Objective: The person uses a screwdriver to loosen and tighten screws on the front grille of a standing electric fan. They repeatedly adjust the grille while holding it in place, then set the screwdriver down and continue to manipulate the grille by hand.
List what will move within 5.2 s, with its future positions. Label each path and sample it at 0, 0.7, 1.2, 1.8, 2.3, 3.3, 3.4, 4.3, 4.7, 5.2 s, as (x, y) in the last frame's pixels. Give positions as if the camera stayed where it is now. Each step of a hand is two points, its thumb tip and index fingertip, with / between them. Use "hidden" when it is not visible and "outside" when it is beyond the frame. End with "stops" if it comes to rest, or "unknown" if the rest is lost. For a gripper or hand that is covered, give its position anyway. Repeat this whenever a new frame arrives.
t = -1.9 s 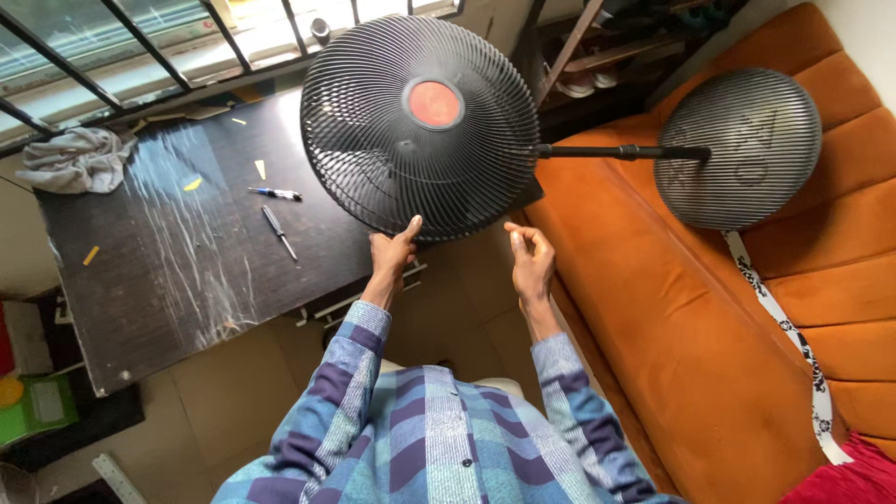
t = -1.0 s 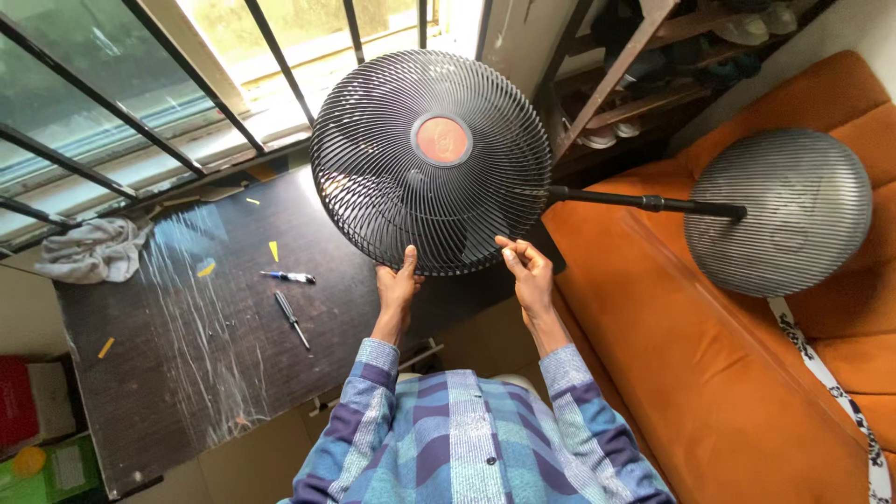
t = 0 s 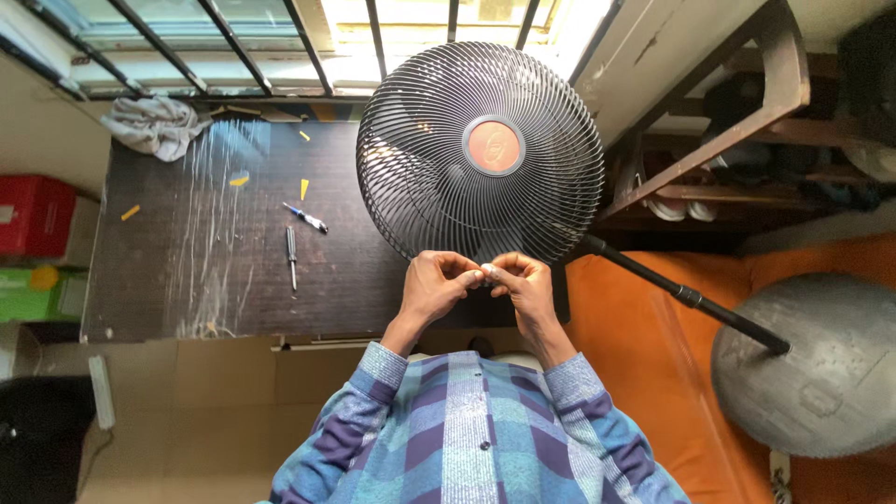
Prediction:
left hand: (479, 271)/(478, 269) (493, 302)/(498, 299) (448, 298)/(458, 301) (440, 285)/(451, 291) (460, 273)/(470, 275) (474, 294)/(486, 297) (475, 294)/(487, 298) (460, 290)/(472, 296) stops
right hand: (489, 266)/(488, 265) (499, 283)/(493, 294) (457, 285)/(453, 295) (453, 283)/(449, 287) (470, 266)/(470, 273) (482, 289)/(483, 294) (483, 290)/(484, 293) (497, 265)/(489, 248) (504, 286)/(475, 232) (505, 285)/(474, 233)

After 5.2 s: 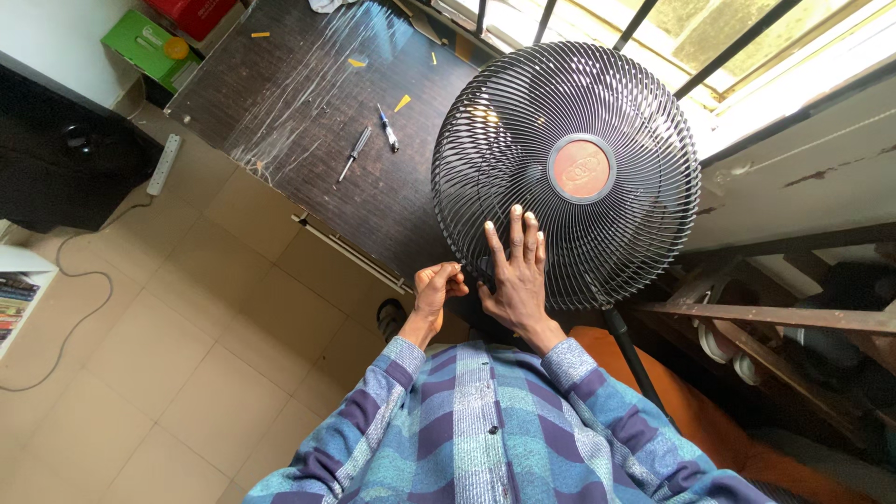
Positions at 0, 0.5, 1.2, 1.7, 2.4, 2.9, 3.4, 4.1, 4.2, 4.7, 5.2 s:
black standing fan: (574, 182) (572, 182) (571, 183) (571, 186) (567, 186) (545, 170) stops
blue and clear tester screwdriver: (388, 129) (388, 129) (388, 129) (388, 129) (388, 129) (388, 129) (388, 129) (388, 129) (379, 130) (381, 131) (284, 194)
left hand: (454, 264)/(462, 272) (456, 262)/(461, 269) (458, 263)/(461, 268) (459, 264)/(457, 266) (450, 267)/(451, 266) (397, 262)/(409, 272) (304, 244)/(302, 237) (241, 193)/(246, 185) (243, 180)/(248, 173) (262, 168)/(266, 163) (255, 184)/(269, 191)
right hand: (486, 284)/(490, 221) (485, 284)/(487, 223) (485, 287)/(485, 226) (485, 289)/(485, 229) (480, 289)/(482, 228) (429, 274)/(426, 256) (320, 237)/(331, 254) (371, 162)/(378, 162) (378, 149)/(388, 148) (378, 137)/(383, 140) (290, 196)/(292, 190)

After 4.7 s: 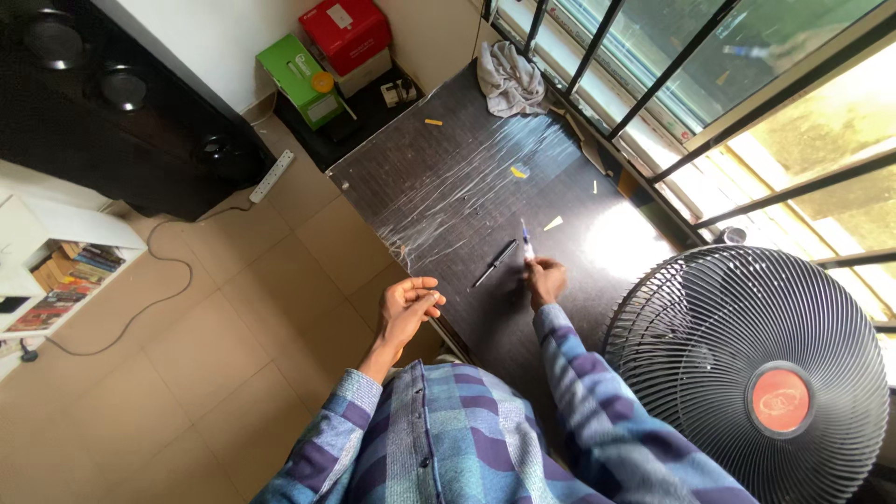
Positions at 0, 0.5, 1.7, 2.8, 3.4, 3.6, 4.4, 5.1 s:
blue and clear tester screwdriver: (528, 246) (445, 324) (567, 489) (613, 469) (602, 451) (597, 448) hidden hidden
left hand: (435, 295)/(435, 283) (426, 315)/(432, 316) (553, 460)/(544, 471) (568, 408)/(567, 417) (570, 403)/(568, 411) (573, 404)/(570, 414) (566, 417)/(570, 419) (553, 412)/(565, 408)
right hand: (527, 258)/(530, 260) (463, 349)/(464, 337) (563, 500)/(575, 496) (621, 480)/(630, 471) (604, 463)/(613, 457) (600, 462)/(608, 454) (595, 439)/(614, 438) (592, 433)/(611, 435)

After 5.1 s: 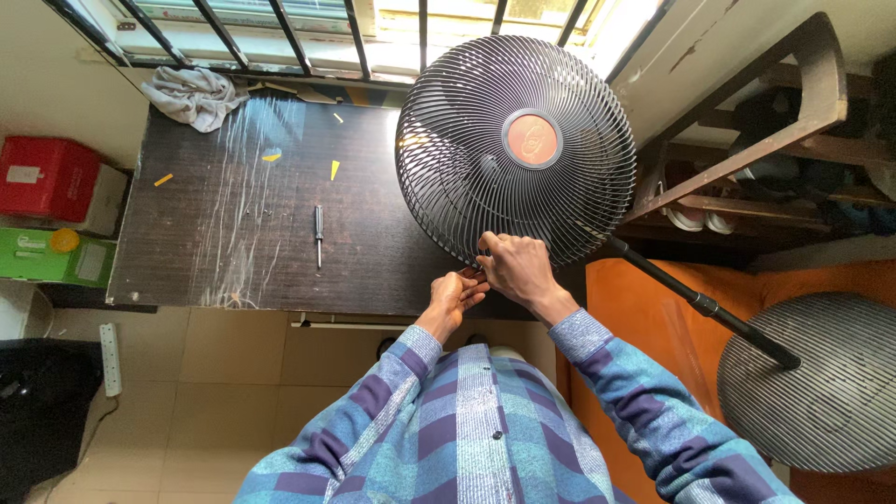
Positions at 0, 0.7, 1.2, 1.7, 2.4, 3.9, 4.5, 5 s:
right hand: (478, 260)/(489, 247) (483, 261)/(487, 248) (498, 268)/(479, 240) (482, 261)/(497, 257) (483, 264)/(489, 254) (487, 264)/(492, 254) (473, 263)/(496, 264) (483, 263)/(502, 263)

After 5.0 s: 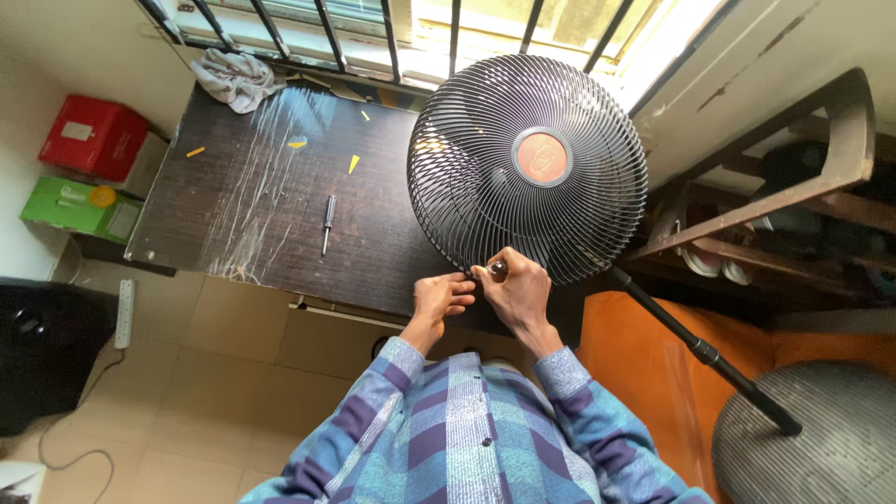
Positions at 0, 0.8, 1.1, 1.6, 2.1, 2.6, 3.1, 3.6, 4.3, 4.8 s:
blue and clear tester screwdriver: (497, 269) (412, 241) (385, 244) (361, 224) stops
left hand: (464, 284)/(466, 276) (416, 280)/(415, 277) (357, 273)/(351, 266) (293, 225)/(291, 225) (292, 200)/(291, 204) (364, 235)/(367, 245) (485, 308)/(488, 317) (566, 360)/(566, 373) (660, 286)/(661, 295) (617, 243)/(613, 242)
right hand: (476, 268)/(494, 270) (410, 265)/(411, 254) (377, 255)/(380, 254) (369, 241)/(372, 234) (373, 237)/(378, 233) (366, 238)/(371, 230) (492, 318)/(493, 310) (577, 374)/(573, 366) (677, 302)/(668, 298) (679, 234)/(671, 231)

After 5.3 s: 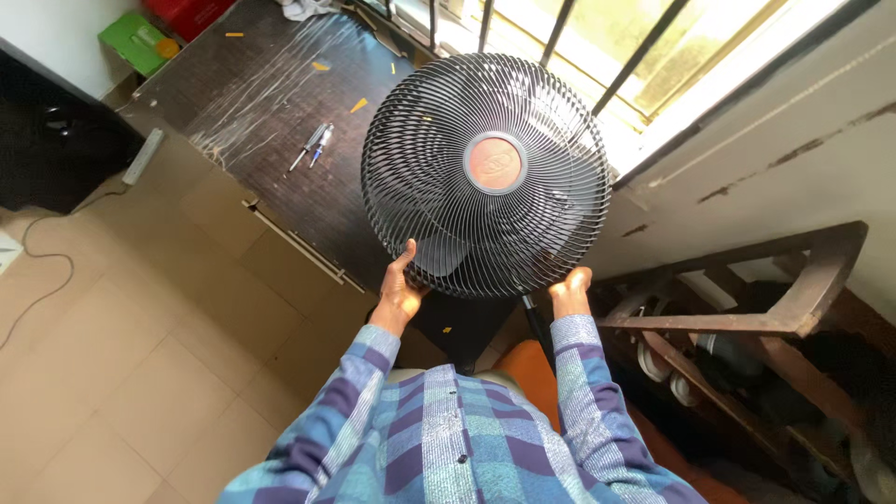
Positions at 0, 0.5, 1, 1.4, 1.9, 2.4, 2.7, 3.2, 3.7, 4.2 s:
black standing fan: (490, 175) (454, 179) (381, 158) (379, 154) (385, 163) stops
left hand: (412, 245)/(416, 252) (383, 259)/(392, 255) (324, 247)/(334, 247) (338, 251)/(357, 260) (473, 283)/(479, 290) (485, 292)/(491, 303) (474, 287)/(479, 299) (471, 282)/(473, 293) (471, 276)/(476, 282) (441, 267)/(443, 282)
right hand: (576, 271)/(570, 262) (547, 257)/(538, 238) (494, 226)/(481, 212) (493, 242)/(482, 236) (491, 275)/(489, 272) (498, 298)/(495, 296) (485, 293)/(486, 294) (478, 286)/(476, 289) (492, 266)/(489, 270) (493, 260)/(488, 263)

